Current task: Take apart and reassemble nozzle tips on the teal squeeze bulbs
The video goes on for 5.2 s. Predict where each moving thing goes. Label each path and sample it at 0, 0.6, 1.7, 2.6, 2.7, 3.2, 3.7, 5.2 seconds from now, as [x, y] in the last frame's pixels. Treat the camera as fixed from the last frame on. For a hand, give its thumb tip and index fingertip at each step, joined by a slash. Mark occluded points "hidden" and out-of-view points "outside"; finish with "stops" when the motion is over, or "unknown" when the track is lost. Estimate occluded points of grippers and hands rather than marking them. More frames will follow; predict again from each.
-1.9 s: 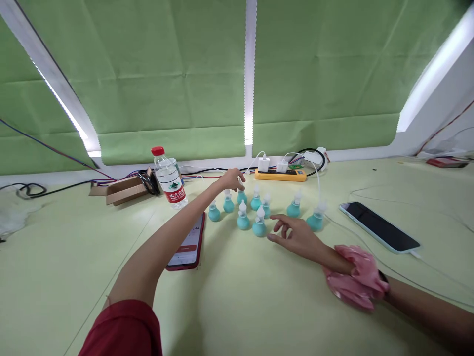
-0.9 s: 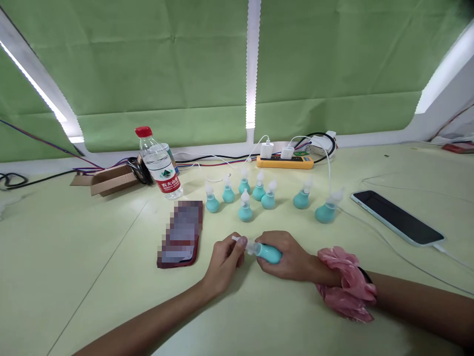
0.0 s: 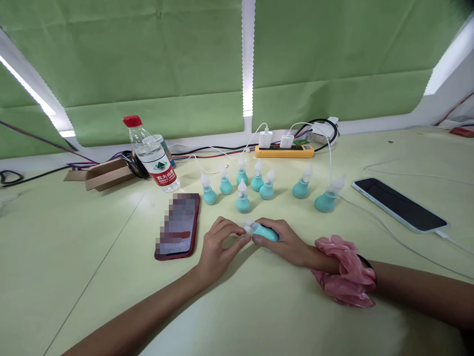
teal squeeze bulb: [265, 232] [264, 245] [267, 213] [271, 216] stops
clear plastic nozzle: [250, 228] [243, 241] [253, 243] [246, 241] [247, 241] [248, 239] [247, 239] [241, 239]
left hand: [248, 237]/[247, 237] [245, 237]/[246, 234] [248, 237]/[251, 240] [249, 239]/[253, 236] [249, 243]/[254, 235] [251, 241]/[256, 234] [250, 242]/[256, 235] [245, 244]/[249, 236]
right hand: [254, 238]/[252, 237] [254, 252]/[252, 249] [262, 212]/[263, 209] [259, 242]/[254, 235] [257, 242]/[251, 236] [257, 243]/[252, 240] [259, 241]/[255, 244] [262, 242]/[259, 249]

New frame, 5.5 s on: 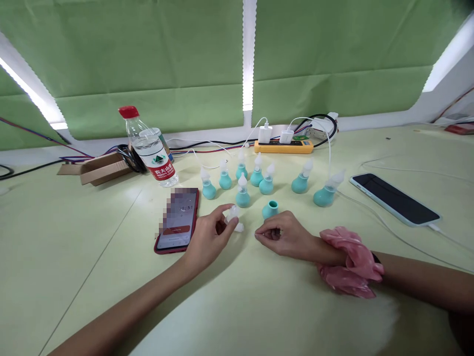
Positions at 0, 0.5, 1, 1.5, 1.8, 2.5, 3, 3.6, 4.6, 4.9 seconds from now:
teal squeeze bulb: [243, 199] [243, 199] [240, 196] [265, 259] [266, 255] [264, 253] [265, 247] [267, 251] [269, 261] [273, 268]
clear plastic nozzle: [234, 218] [241, 225] [236, 229] stops
translucent white nozzle tip: [242, 181] [242, 181] [248, 172] [250, 226] [253, 220] [250, 219] [249, 223] [250, 218] [242, 239] [235, 231]
clear nozzle connector: hidden hidden hidden [256, 237] [258, 233] [255, 232] [255, 235] [256, 230] [252, 249] [252, 261]
left hand: [236, 218]/[235, 208] [236, 228]/[237, 214] [227, 215]/[228, 210] [254, 241]/[255, 240] [253, 239]/[259, 236] [247, 242]/[254, 243] [249, 241]/[250, 248] [253, 235]/[255, 246] [236, 232]/[243, 249] [235, 216]/[240, 243]
right hand: [259, 233]/[259, 242] [254, 205]/[252, 192] [244, 190]/[248, 189] [254, 252]/[258, 254] [255, 245]/[262, 248] [253, 243]/[265, 246] [253, 246]/[261, 247] [253, 240]/[260, 244] [253, 262]/[263, 263] [257, 277]/[261, 272]

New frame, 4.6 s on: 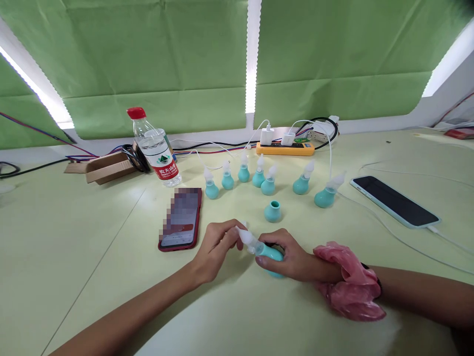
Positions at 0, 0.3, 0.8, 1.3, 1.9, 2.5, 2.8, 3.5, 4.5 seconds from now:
teal squeeze bulb: [272, 258] [275, 265] [271, 258] [278, 279] [300, 219] [292, 209] stops
teal squeeze bulb: [268, 187] [268, 187] [268, 187] [268, 187] [268, 187] [268, 187] [275, 181] [288, 250] [285, 251]
translucent white nozzle tip: [245, 236] [238, 228] [236, 241] [233, 256] [239, 239] [239, 234] [239, 234] hidden hidden
clear nozzle connector: [255, 247] [255, 258] [249, 246] [246, 239] [244, 231] [242, 225] [242, 225] hidden hidden
clear plastic nozzle: [272, 172] [272, 172] [272, 172] [272, 172] [272, 172] [272, 172] [272, 185] [271, 229] [276, 223]
left hand: [240, 229]/[246, 247] [238, 215]/[243, 241] [263, 247]/[247, 270] [246, 227]/[236, 252] [251, 211]/[254, 204] [271, 181]/[269, 168] [284, 161]/[276, 168] [282, 224]/[282, 235] [279, 228]/[280, 229]
right hand: [256, 259]/[266, 261] [260, 273]/[263, 269] [256, 265]/[264, 267] [271, 290]/[272, 287] [297, 218]/[294, 214] [289, 214]/[289, 192] [295, 214]/[305, 198] [286, 257]/[271, 246] [283, 235]/[270, 236]

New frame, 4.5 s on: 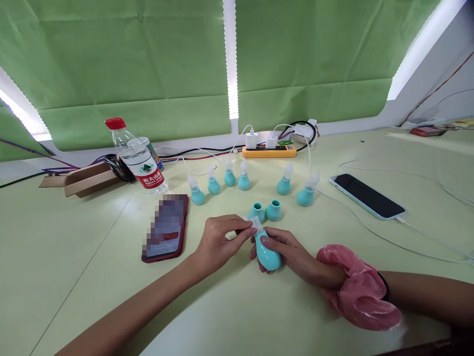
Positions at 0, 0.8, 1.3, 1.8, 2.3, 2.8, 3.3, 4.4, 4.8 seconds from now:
teal squeeze bulb: [267, 252] [268, 251] [270, 252] [269, 255] [271, 251] [270, 264] [279, 265] [260, 198] [260, 198]
clear plastic nozzle: [256, 225] [258, 224] [258, 224] [258, 227] [255, 228] [257, 237] hidden hidden hidden
left hand: [256, 231]/[258, 232] [253, 232]/[257, 235] [248, 229]/[252, 230] [256, 234]/[260, 233] [236, 230]/[242, 228] [265, 239]/[243, 259] [246, 224]/[235, 226] [244, 234]/[243, 234] [247, 244]/[245, 231]
right hand: [261, 237]/[251, 239] [261, 237]/[260, 244] [264, 234]/[260, 245] [262, 239]/[255, 244] [262, 241]/[262, 250] [260, 263]/[251, 262] [273, 278]/[270, 271] [262, 191]/[256, 182] [271, 247]/[261, 239]

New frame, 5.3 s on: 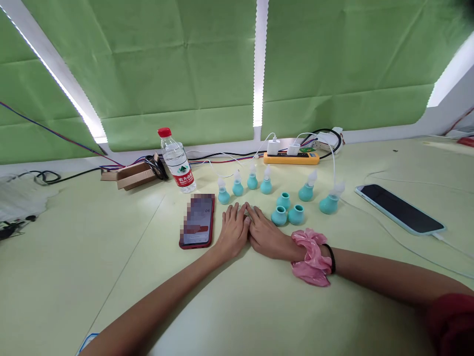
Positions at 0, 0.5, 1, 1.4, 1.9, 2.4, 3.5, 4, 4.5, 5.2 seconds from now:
teal squeeze bulb: [224, 197] [224, 197] [236, 190] [284, 244] [285, 244] [286, 244] [286, 244] [285, 248] [283, 244] [279, 239]
translucent white nozzle tip: [221, 183] [218, 177] [213, 169] [260, 222] [251, 217] [250, 214] hidden hidden hidden hidden
clear nozzle connector: hidden hidden [222, 176] [270, 230] [268, 230] [268, 230] [268, 230] [268, 233] [262, 236] [262, 232]
left hand: [245, 218]/[247, 206] [235, 192]/[234, 174] [222, 173]/[224, 165] [269, 229]/[270, 224] [252, 221]/[257, 217] [247, 227]/[248, 230] [247, 219]/[245, 225] unknown
right hand: [249, 230]/[241, 216] [251, 245]/[241, 226] [275, 246]/[290, 216] [276, 243]/[270, 233] [274, 242]/[272, 235] [274, 240]/[273, 233] [275, 240]/[273, 233] [275, 243]/[272, 237] [271, 247]/[268, 237] [271, 242]/[267, 230]

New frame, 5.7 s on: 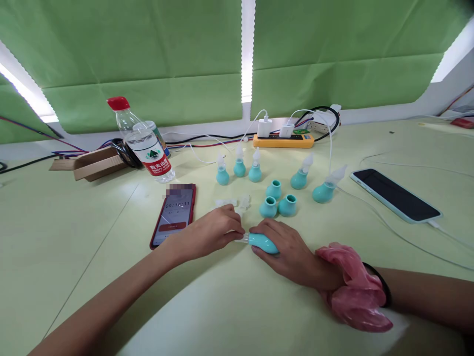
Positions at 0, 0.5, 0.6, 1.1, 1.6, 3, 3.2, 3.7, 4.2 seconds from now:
teal squeeze bulb: [264, 243] [263, 246] [264, 249] [268, 243] [273, 259] [296, 189] [297, 190] stops
teal squeeze bulb: [222, 177] [222, 177] [222, 177] [222, 177] [222, 177] [222, 177] [222, 177] [265, 226] [268, 253]
translucent white nozzle tip: [221, 161] [221, 161] [221, 161] [221, 161] [221, 161] [221, 161] [224, 164] [238, 180] hidden
left hand: [244, 235]/[243, 242] [239, 236]/[234, 244] [238, 237]/[236, 244] [231, 215]/[231, 218] [260, 232]/[243, 258] [255, 209]/[250, 184] [242, 174]/[239, 153] [244, 175]/[252, 177] [239, 206]/[243, 199]
right hand: [257, 246]/[250, 236] [256, 249]/[251, 241] [256, 251]/[251, 244] [258, 249]/[254, 237] [260, 266]/[263, 256] [298, 190]/[298, 186] [297, 190]/[297, 185] [292, 213]/[276, 180] [256, 236]/[259, 249]

